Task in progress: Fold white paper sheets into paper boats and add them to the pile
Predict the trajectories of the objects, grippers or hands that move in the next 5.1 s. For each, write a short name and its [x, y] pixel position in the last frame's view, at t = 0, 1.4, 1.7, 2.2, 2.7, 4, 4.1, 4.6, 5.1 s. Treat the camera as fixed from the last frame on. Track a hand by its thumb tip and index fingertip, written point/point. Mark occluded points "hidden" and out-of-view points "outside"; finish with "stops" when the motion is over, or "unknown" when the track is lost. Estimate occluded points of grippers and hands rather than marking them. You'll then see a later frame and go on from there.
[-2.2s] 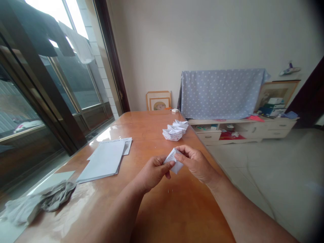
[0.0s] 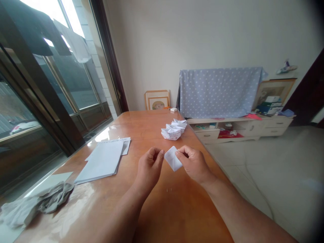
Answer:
folded white paper: [174, 159] [166, 155] [165, 155] [163, 156] [163, 156] [170, 163] [170, 164] [172, 165] [172, 172]
left hand: [166, 153]/[165, 158] [162, 154]/[164, 155] [161, 151]/[162, 155] [159, 149]/[158, 155] [159, 148]/[158, 155] [168, 154]/[165, 163] [170, 155]/[166, 163] [171, 163]/[169, 162] [159, 168]/[164, 166]
right hand: [177, 153]/[179, 158] [172, 157]/[172, 162] [171, 160]/[173, 166] [169, 163]/[173, 170] [169, 164]/[173, 171] [172, 156]/[173, 161] [172, 156]/[173, 162] [173, 156]/[175, 161] [175, 164]/[179, 167]

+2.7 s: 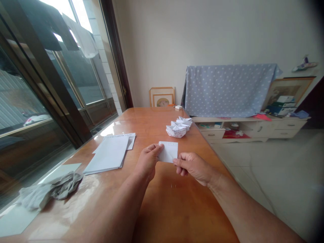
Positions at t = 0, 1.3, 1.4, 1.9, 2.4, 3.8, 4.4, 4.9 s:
folded white paper: [168, 152] [175, 160] [175, 161] [177, 162] [176, 168] stops
left hand: [165, 144]/[163, 151] [174, 150]/[171, 159] [176, 151]/[172, 159] [176, 160]/[174, 159] [163, 164]/[168, 162] [173, 173]/[173, 175] [174, 175]/[173, 174] [176, 175]/[176, 173]
right hand: [174, 160]/[178, 168] [178, 153]/[179, 158] [178, 153]/[178, 158] [179, 153]/[180, 158] [179, 161]/[183, 164] [179, 166]/[179, 170] [187, 170]/[182, 160] [183, 188]/[181, 169]

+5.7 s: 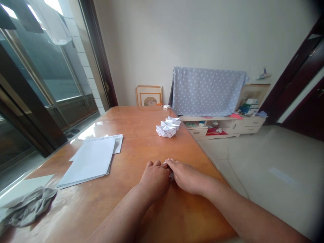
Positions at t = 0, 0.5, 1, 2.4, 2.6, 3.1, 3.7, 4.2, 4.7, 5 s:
folded white paper: [170, 171] [167, 170] [167, 171] [167, 171] [166, 170] [170, 170] [174, 155] [171, 167] [172, 171] [172, 171]
left hand: [170, 178]/[172, 174] [154, 165]/[159, 164] [162, 168]/[156, 168] [158, 169]/[155, 168] [156, 166]/[155, 168] [161, 169]/[160, 169] [165, 158]/[164, 157] [160, 168]/[165, 168] [164, 177]/[165, 175] [164, 174]/[165, 175]
right hand: [173, 173]/[164, 165] [172, 175]/[166, 164] [172, 176]/[165, 165] [172, 177]/[166, 164] [173, 176]/[167, 163] [175, 169]/[169, 157] [179, 157]/[176, 158] [181, 168]/[172, 166] [179, 177]/[175, 175] [179, 176]/[173, 172]

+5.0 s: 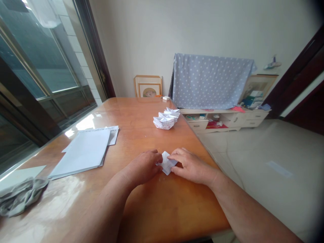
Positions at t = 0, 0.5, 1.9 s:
right hand: [173, 168]/[168, 165] [175, 164]/[172, 165] [173, 159]/[176, 164]

